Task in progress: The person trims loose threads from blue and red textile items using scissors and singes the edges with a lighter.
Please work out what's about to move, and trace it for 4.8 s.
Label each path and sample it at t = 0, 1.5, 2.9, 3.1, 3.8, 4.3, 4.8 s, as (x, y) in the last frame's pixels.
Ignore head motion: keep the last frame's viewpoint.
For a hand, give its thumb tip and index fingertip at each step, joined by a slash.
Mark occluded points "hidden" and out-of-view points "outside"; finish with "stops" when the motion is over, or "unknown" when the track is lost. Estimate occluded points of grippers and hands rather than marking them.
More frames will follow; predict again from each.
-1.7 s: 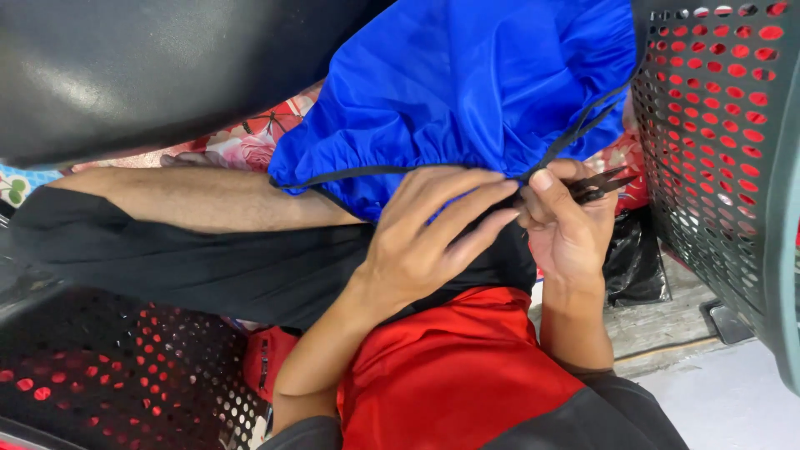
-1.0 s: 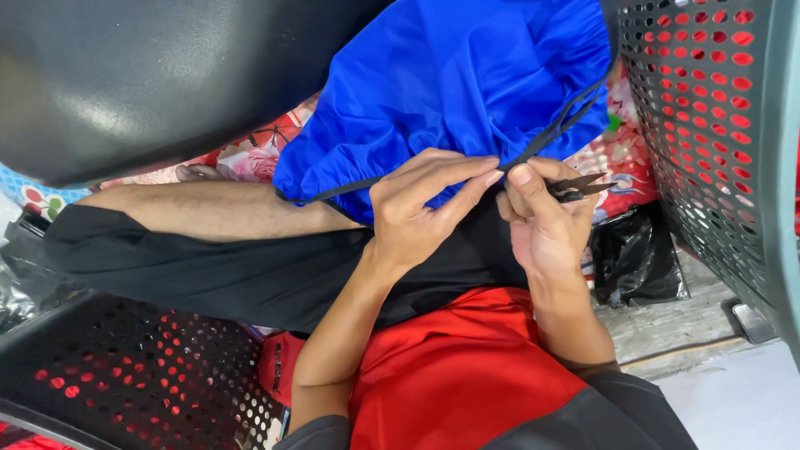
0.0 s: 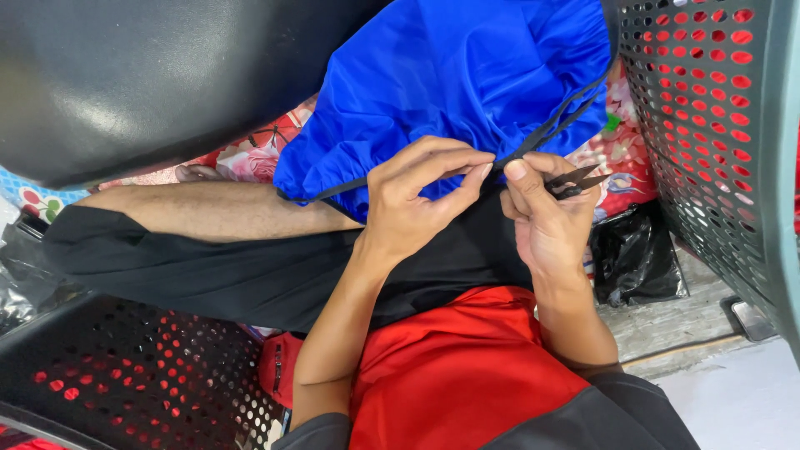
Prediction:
blue fabric cover with black trim: (452, 98) (456, 94) (457, 87) (459, 84) (467, 84) (470, 88) (471, 90)
black thread snips: (572, 183) (569, 155) (595, 160) (613, 153) (635, 149) (627, 153) (632, 172)
left hand: (486, 162)/(488, 153) (501, 192)/(499, 191) (518, 153)/(515, 165) (515, 152)/(517, 166) (514, 154)/(524, 130) (518, 161)/(510, 147) (512, 150)/(511, 151)
right hand: (512, 165)/(518, 154) (536, 153)/(532, 145) (537, 139)/(553, 170) (541, 136)/(571, 178) (543, 129)/(593, 174) (531, 125)/(585, 176) (619, 161)/(615, 156)

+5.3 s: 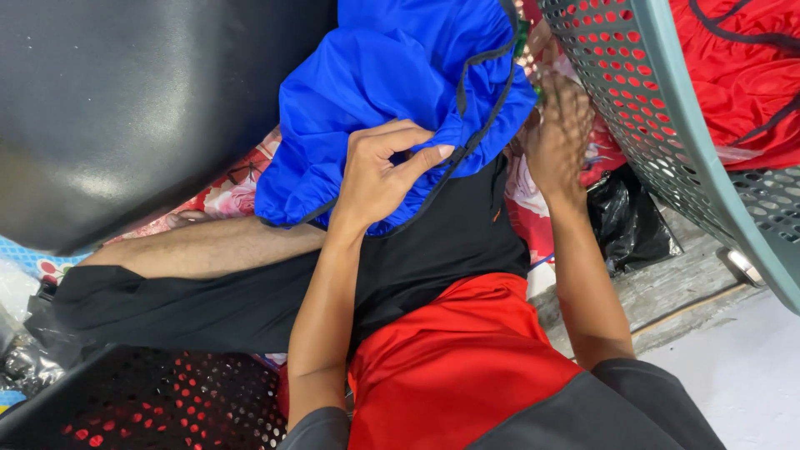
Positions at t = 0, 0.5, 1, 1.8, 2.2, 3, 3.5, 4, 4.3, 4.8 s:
black thread snips: (565, 149) (560, 157) (555, 166) stops
green lighter: (538, 91) (561, 153) (492, 183) (494, 182) (509, 172) (517, 182) (540, 160) (537, 166) (501, 172) (486, 153)
left hand: (446, 152)/(442, 148) (453, 164)/(450, 165) (461, 166)/(459, 164) (464, 167)/(462, 166) (465, 168)/(463, 169) (454, 158)/(457, 168) (419, 141)/(422, 167) (408, 139)/(409, 172) stops
right hand: (531, 110)/(541, 83) (539, 148)/(559, 132) (508, 162)/(475, 186) (524, 163)/(481, 181) (483, 167)/(485, 172) (473, 162)/(500, 162) (516, 148)/(521, 150) (507, 136)/(520, 127) (462, 134)/(471, 126) (440, 133)/(447, 125)

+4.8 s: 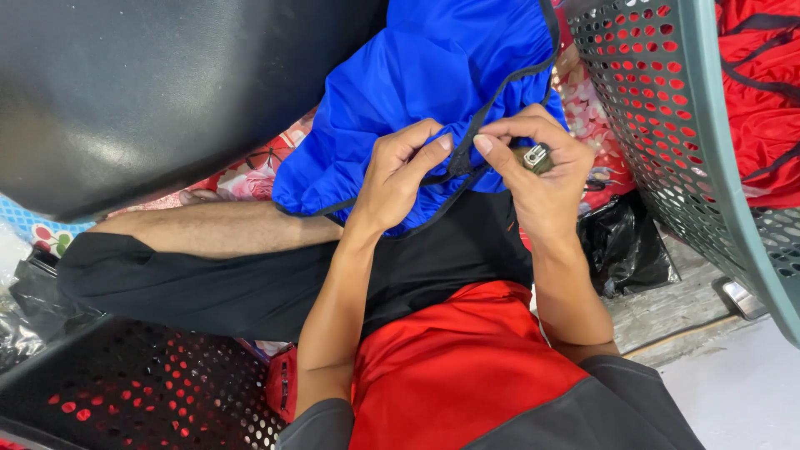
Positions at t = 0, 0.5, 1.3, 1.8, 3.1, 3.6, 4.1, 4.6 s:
green lighter: (535, 157) (554, 162) (533, 160) (542, 163) (549, 162) (500, 207) (495, 209) (487, 214)
left hand: (451, 137)/(445, 170) (451, 137)/(448, 170) (435, 151)/(433, 130) (450, 145)/(451, 135) (450, 138)/(455, 156) (454, 134)/(468, 126) (451, 146)/(464, 130) (452, 150)/(463, 130)
right hand: (480, 134)/(488, 127) (515, 131)/(510, 146) (482, 142)/(484, 122) (488, 135)/(488, 134) (493, 145)/(508, 133) (460, 163)/(482, 150) (471, 168)/(467, 172) (467, 170)/(463, 171)

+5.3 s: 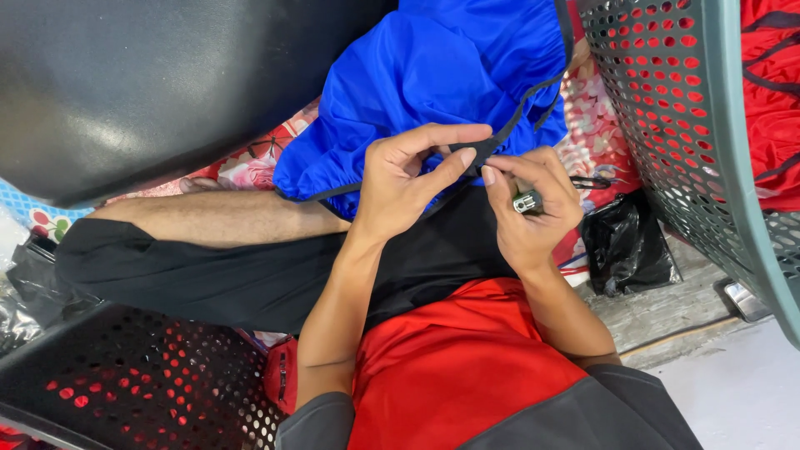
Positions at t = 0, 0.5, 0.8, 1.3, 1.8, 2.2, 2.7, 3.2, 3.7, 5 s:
green lighter: (526, 201) (535, 189) (541, 182) (548, 177) (558, 171) (552, 170) (553, 186) (558, 190) (526, 177) (526, 207)
left hand: (477, 155)/(484, 131) (478, 158)/(480, 134) (478, 163)/(480, 138) (486, 168)/(481, 134) (493, 170)/(489, 135) (498, 165)/(493, 160) (498, 161)/(489, 164) (496, 158)/(486, 164) (497, 162)/(486, 168) (490, 158)/(485, 166)
right hand: (487, 165)/(489, 159) (491, 161)/(497, 154) (495, 164)/(503, 153) (502, 164)/(506, 156) (521, 154)/(518, 155) (528, 155)/(521, 158) (505, 165)/(515, 156) (519, 161)/(520, 162) (538, 160)/(506, 176) (520, 223)/(508, 162)

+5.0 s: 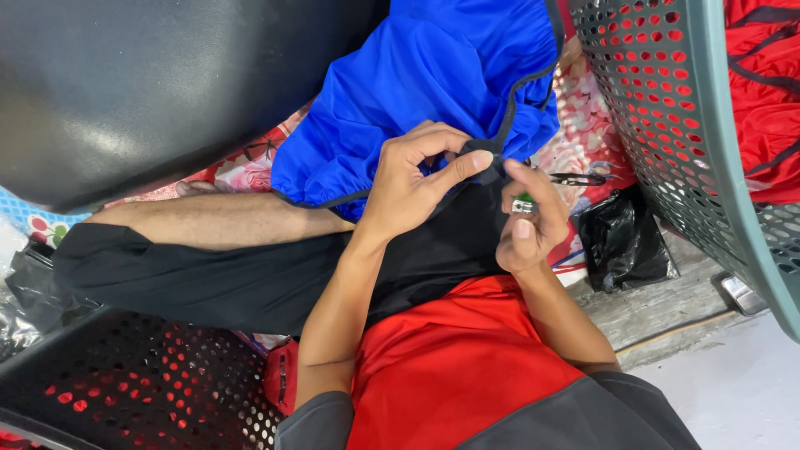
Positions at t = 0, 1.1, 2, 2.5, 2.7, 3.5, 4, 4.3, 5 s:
green lighter: hidden hidden (549, 203) (513, 187) (508, 180) (520, 183) (579, 155) (574, 158) (580, 152)
left hand: (485, 155)/(480, 163) (485, 158)/(490, 145) (457, 139)/(466, 123) (450, 127)/(459, 126) (446, 133)/(465, 134) (460, 137)/(468, 136) (454, 130)/(465, 136) (454, 132)/(464, 135) (496, 130)/(485, 141)
right hand: (516, 219)/(505, 159) (508, 149)/(522, 146) (490, 156)/(506, 113) (483, 140)/(483, 133) (482, 137)/(482, 134) (486, 137)/(491, 110) (573, 149)/(572, 132) (567, 160)/(574, 141) (536, 214)/(545, 204)

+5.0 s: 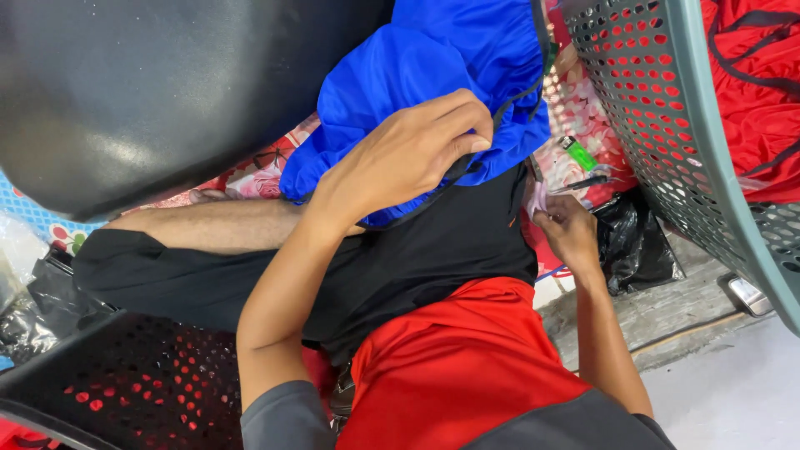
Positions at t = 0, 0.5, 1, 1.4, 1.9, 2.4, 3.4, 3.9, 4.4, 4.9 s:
pink-handled scissors: (538, 193) (592, 227) (521, 222) (516, 209) (515, 202) (530, 201) (532, 205) (529, 200) (517, 188) (516, 181)
left hand: (489, 133)/(479, 144) (482, 151)/(486, 147) (473, 138)/(472, 138) (464, 132)/(464, 134) (470, 131)/(467, 130) (446, 150)/(464, 130) (448, 138)/(463, 121) (457, 116)/(462, 109) (465, 116)/(466, 114) (464, 120)/(466, 117)
right hand: (535, 218)/(545, 208) (605, 284)/(593, 256) (519, 276)/(527, 259) (516, 256)/(525, 234) (513, 250)/(528, 226) (525, 251)/(539, 225) (522, 253)/(542, 230) (523, 249)/(537, 223) (527, 243)/(532, 215) (529, 238)/(532, 211)

